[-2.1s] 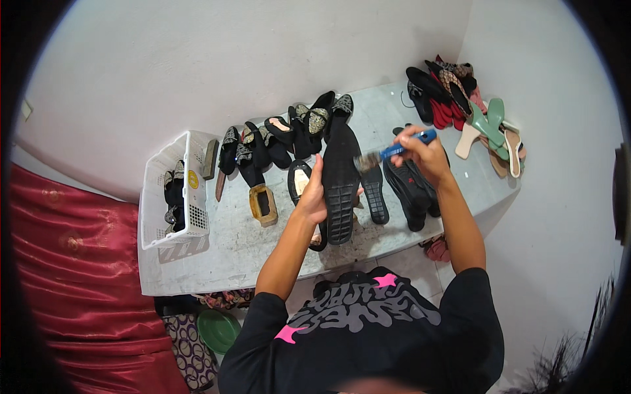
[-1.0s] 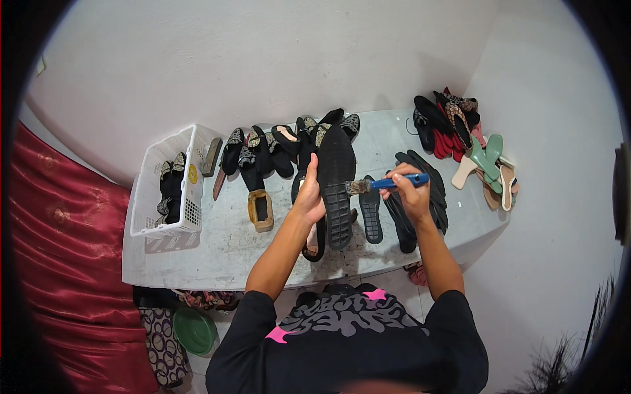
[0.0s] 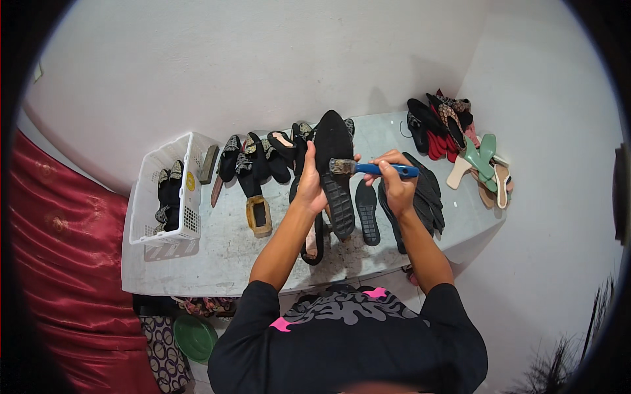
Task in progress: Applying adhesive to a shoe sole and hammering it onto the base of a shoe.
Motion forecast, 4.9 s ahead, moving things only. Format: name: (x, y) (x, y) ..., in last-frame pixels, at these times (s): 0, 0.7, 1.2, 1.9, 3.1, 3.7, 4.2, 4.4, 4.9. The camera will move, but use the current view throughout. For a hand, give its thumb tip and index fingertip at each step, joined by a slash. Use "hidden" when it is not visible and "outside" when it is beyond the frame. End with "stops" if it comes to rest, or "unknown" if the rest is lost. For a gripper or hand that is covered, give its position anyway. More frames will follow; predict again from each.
black rubber shoe sole: (335, 175) (333, 177) (339, 171) (341, 168) (335, 166) (335, 165) stops
blue-handled glue brush: (374, 168) (375, 168) (383, 147) (383, 155) (391, 167) (390, 165) (377, 182) (388, 156) (381, 178)
left hand: (306, 141)/(345, 141) (302, 147)/(342, 148) (312, 154)/(348, 149) (319, 160)/(337, 150) (312, 160)/(329, 146) (314, 160)/(331, 146) (308, 154)/(322, 138) stops
right hand: (385, 160)/(377, 162) (388, 158)/(381, 161) (393, 144)/(387, 143) (395, 151)/(388, 151) (400, 160)/(393, 161) (403, 159)/(397, 160) (389, 171)/(383, 175) (398, 155)/(390, 157) (392, 167)/(386, 170)

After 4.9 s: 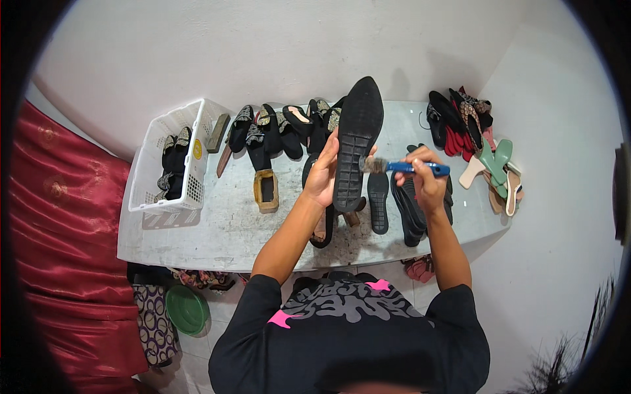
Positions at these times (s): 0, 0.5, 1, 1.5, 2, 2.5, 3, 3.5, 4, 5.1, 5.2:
black rubber shoe sole: (356, 143) (357, 147) (354, 151) (354, 151) (349, 151) (348, 149) (347, 149) (347, 145) (348, 142) (346, 138) (343, 138)
blue-handled glue brush: (405, 167) (396, 139) (379, 167) (381, 166) (381, 150) (371, 171) (368, 182) (372, 171) (365, 179) (383, 188) (391, 181)
left hand: (334, 137)/(349, 123) (328, 138)/(353, 125) (315, 137)/(348, 125) (314, 134)/(352, 122) (310, 133)/(348, 121) (313, 133)/(346, 121) (317, 130)/(348, 120) (326, 132)/(347, 122) (326, 129)/(349, 122) (321, 127)/(349, 121) (320, 127)/(346, 121)
right hand: (418, 159)/(411, 160) (413, 135)/(404, 136) (395, 155)/(387, 160) (392, 155)/(385, 159) (390, 147)/(382, 151) (383, 160)/(375, 165) (379, 168)/(372, 174) (384, 162)/(375, 168) (379, 167)/(373, 174) (391, 176)/(385, 182) (397, 171)/(392, 177)

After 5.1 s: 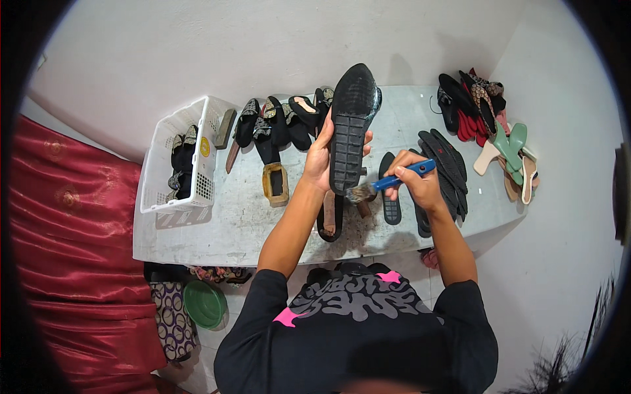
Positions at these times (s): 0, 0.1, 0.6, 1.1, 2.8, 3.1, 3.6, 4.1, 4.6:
black rubber shoe sole: (350, 128) (348, 128) (347, 128) (348, 127) (308, 134) (286, 146) (275, 155) (280, 165) (284, 175)
blue-handled glue brush: (391, 180) (399, 172) (392, 176) (387, 181) (368, 135) (320, 131) (325, 144) (314, 171) (326, 177)
left hand: (324, 118)/(352, 110) (322, 118)/(349, 110) (322, 118)/(344, 106) (322, 120)/(345, 107) (282, 128)/(296, 108) (261, 142)/(279, 118) (252, 152)/(268, 127) (259, 162)/(276, 139) (261, 166)/(279, 144)
right hand: (399, 166)/(393, 173) (405, 162)/(400, 168) (401, 165)/(395, 172) (395, 169)/(390, 175) (386, 124)/(377, 128) (338, 121)/(329, 124) (335, 139)/(328, 141) (322, 169)/(318, 168) (326, 176)/(325, 178)

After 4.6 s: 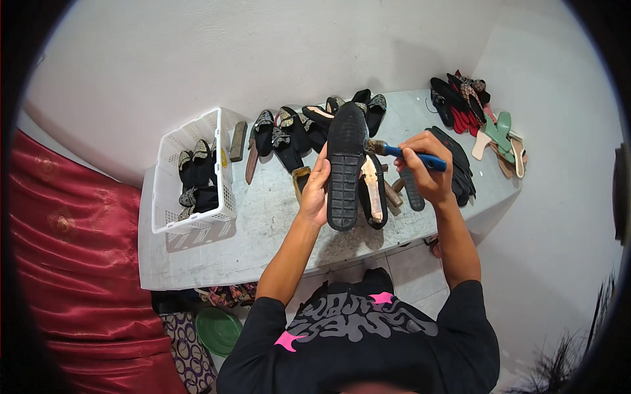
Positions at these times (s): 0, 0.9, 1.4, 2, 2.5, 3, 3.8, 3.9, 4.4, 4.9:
black rubber shoe sole: (345, 165) (348, 162) (357, 153) (363, 156) (349, 154) (330, 151) (308, 148) (305, 151) (300, 148) (307, 150)
blue-handled glue brush: (404, 154) (414, 151) (411, 169) (416, 145) (392, 144) (365, 179) (350, 192) (357, 186) (351, 181) (339, 183)
left hand: (326, 157)/(335, 138) (327, 156)/(337, 134) (335, 147)/(345, 125) (341, 147)/(353, 125) (325, 144)/(339, 123) (308, 144)/(320, 124) (285, 142)/(297, 124) (284, 143)/(295, 126) (276, 144)/(288, 125) (284, 148)/(294, 127)
right hand: (405, 153)/(403, 155) (425, 144)/(418, 145) (425, 155)/(418, 160) (429, 139)/(420, 143) (408, 138)/(400, 142) (377, 163)/(372, 169) (360, 175)/(356, 182) (366, 171)/(361, 178) (360, 167)/(357, 175) (349, 164)/(346, 169)

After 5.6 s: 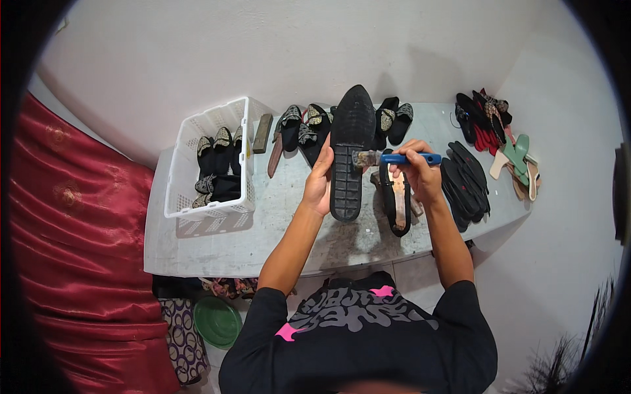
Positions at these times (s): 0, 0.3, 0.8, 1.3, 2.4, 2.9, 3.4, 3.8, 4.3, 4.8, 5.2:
black rubber shoe sole: (350, 152) (351, 154) (369, 142) (389, 143) (356, 154) (348, 173) (303, 202) (288, 203) (300, 200) (349, 191) (369, 193)
blue-handled glue brush: (396, 159) (405, 178) (419, 177) (440, 180) (441, 155) (415, 158) (329, 178) (327, 189) (331, 194) hidden hidden
left hand: (327, 146)/(339, 128) (331, 147)/(341, 129) (349, 136)/(358, 119) (372, 135)/(377, 119) (338, 154)/(350, 140) (332, 174)/(338, 160) (285, 205)/(285, 187) (268, 204)/(271, 186) (283, 197)/(288, 180) (329, 187)/(335, 173) (350, 186)/(352, 172)
right hand: (411, 153)/(404, 157) (412, 170)/(406, 173) (430, 168)/(425, 175) (448, 170)/(443, 177) (448, 148)/(444, 151) (423, 153)/(415, 153) (331, 182)/(325, 181) (333, 192)/(326, 190) (338, 201)/(335, 195) (362, 199)/(360, 183) (375, 217)/(381, 180)

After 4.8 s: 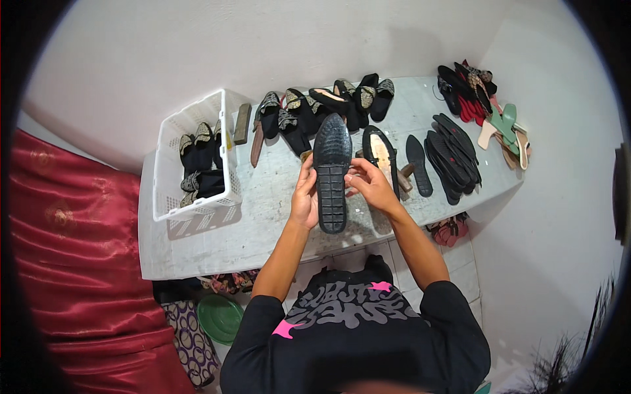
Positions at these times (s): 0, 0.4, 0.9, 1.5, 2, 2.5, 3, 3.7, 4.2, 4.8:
black rubber shoe sole: (332, 172) (354, 172) (351, 182) (384, 160) (385, 154) (395, 170) (392, 162) (377, 168) (375, 170) (376, 174)
left hand: (311, 170)/(316, 155) (333, 167)/(334, 152) (329, 141)/(337, 139) (371, 128)/(367, 116) (359, 140)/(371, 137) (391, 170)/(388, 161) (393, 193)/(387, 179) (379, 191)/(371, 183) (369, 162)/(348, 151) (366, 147)/(356, 137)
right hand: (347, 179)/(344, 162) (361, 196)/(365, 158) (364, 201)/(353, 172) (398, 168)/(378, 170) (396, 157)/(398, 150) (401, 140)/(397, 134) (389, 126)/(384, 122) (375, 133)/(372, 126) (375, 140)/(371, 129) (374, 148)/(374, 130)

